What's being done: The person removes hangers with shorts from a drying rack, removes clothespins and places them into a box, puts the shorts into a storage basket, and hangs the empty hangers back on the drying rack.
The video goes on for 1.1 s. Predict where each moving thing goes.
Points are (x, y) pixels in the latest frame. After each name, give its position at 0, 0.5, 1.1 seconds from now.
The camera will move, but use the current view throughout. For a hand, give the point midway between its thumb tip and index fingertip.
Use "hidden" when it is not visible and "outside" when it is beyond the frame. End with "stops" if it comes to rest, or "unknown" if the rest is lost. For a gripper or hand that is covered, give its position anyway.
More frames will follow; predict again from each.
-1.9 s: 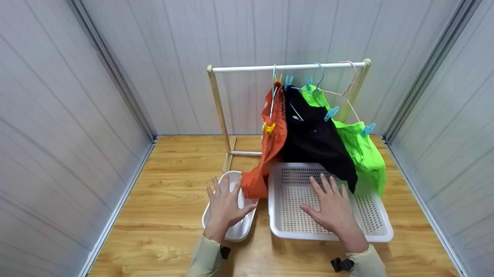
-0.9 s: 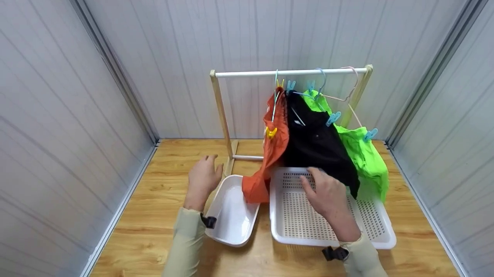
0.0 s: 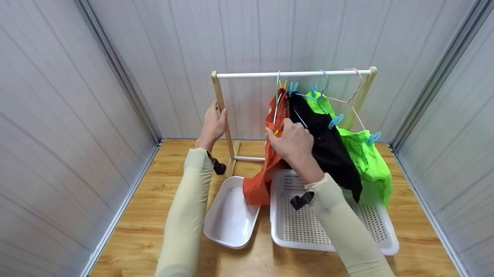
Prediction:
yellow clothespin: (283, 85) (283, 85) (271, 83)
yellow clothespin: (274, 132) (268, 133) (289, 134)

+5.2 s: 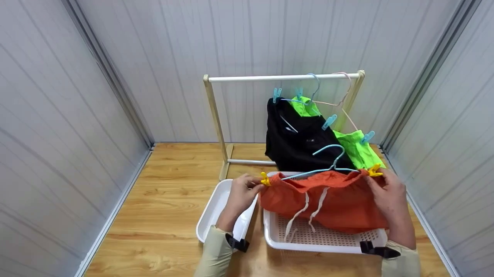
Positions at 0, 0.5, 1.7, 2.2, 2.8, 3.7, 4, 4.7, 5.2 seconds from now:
orange shorts: (324, 200) (324, 205) (326, 213) (326, 213) (325, 213) (327, 213) (328, 213) (333, 212) (338, 214)
light turquoise wire hanger: (332, 169) (331, 178) (327, 192) (327, 192) (327, 191) (325, 191) (324, 191) (317, 186) (306, 191)
yellow clothespin: (265, 179) (268, 191) (275, 207) (275, 207) (254, 197) (229, 187) (226, 203) stops
yellow clothespin: (375, 171) (373, 178) (368, 189) (369, 189) (369, 189) (368, 189) (368, 188) (361, 182) (350, 184)
left hand: (261, 182) (266, 195) (271, 203) (270, 203) (250, 193) (226, 188) (227, 186) (231, 189) (233, 190)
right hand: (364, 172) (366, 178) (363, 190) (363, 190) (364, 190) (365, 190) (365, 189) (360, 185) (358, 186)

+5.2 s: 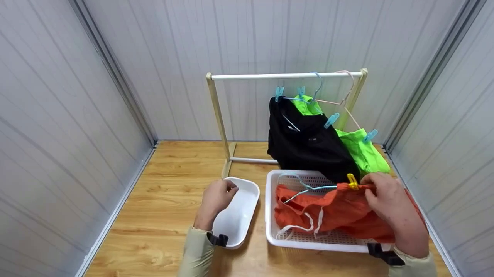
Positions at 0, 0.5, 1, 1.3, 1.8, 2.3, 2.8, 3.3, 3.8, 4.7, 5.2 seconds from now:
orange shorts: (341, 212) (346, 206) (331, 200) (330, 202) (332, 202) (318, 199) stops
light turquoise wire hanger: (309, 189) (298, 180) (294, 168) (285, 180) (283, 189) (277, 190) (270, 192) (269, 191) (270, 190) stops
yellow clothespin: (353, 182) (335, 170) (321, 160) (312, 170) (303, 170) (286, 171) (282, 171) (280, 169) (257, 162) (233, 182) (228, 196)
left hand: (235, 188) (239, 190) (248, 183) (256, 179) (277, 171) (277, 168) (273, 167) (269, 164) (246, 160) (226, 176) (228, 178)
right hand: (361, 184) (362, 172) (348, 169) (351, 167) (341, 156) (319, 151) (313, 150) (314, 149) (319, 149) stops

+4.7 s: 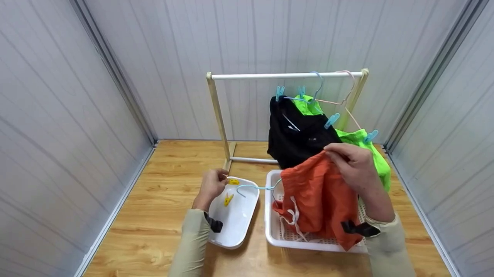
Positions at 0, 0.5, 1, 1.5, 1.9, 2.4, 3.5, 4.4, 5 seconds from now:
orange shorts: (320, 198) (319, 198) (320, 196) (320, 190) (327, 185) (325, 187) (314, 199) (299, 205) (304, 206)
light turquoise wire hanger: (272, 189) (272, 188) (275, 182) (278, 164) (280, 153) (290, 143) (289, 160) (291, 169) (294, 169)
yellow clothespin: (233, 182) (229, 195) stops
left hand: (226, 176) (228, 178) (231, 180) (244, 184) (255, 176) (256, 167) (273, 167) (273, 174) (275, 174)
right hand: (323, 150) (323, 150) (327, 148) (346, 141) (374, 134) (397, 143) (365, 165) (328, 173) (349, 177)

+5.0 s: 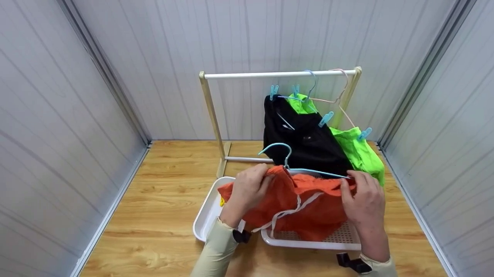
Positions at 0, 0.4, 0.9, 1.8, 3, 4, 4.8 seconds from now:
orange shorts: (299, 205) (299, 203) (301, 202) (296, 205) (305, 209) (302, 215) (312, 215)
light turquoise wire hanger: (289, 168) (290, 169) (294, 170) (314, 168) (322, 172) (329, 165) (317, 152)
left hand: (270, 174) (271, 174) (275, 173) (292, 168) (297, 174) (268, 193) (282, 210)
right hand: (343, 175) (356, 176) (365, 179) (379, 174) (405, 170) (416, 170) (402, 167)

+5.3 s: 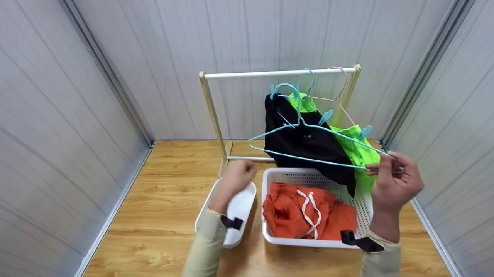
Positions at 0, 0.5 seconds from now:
light turquoise wire hanger: (303, 135) (280, 116)
left hand: (254, 169) (206, 116)
right hand: (383, 152) (356, 132)

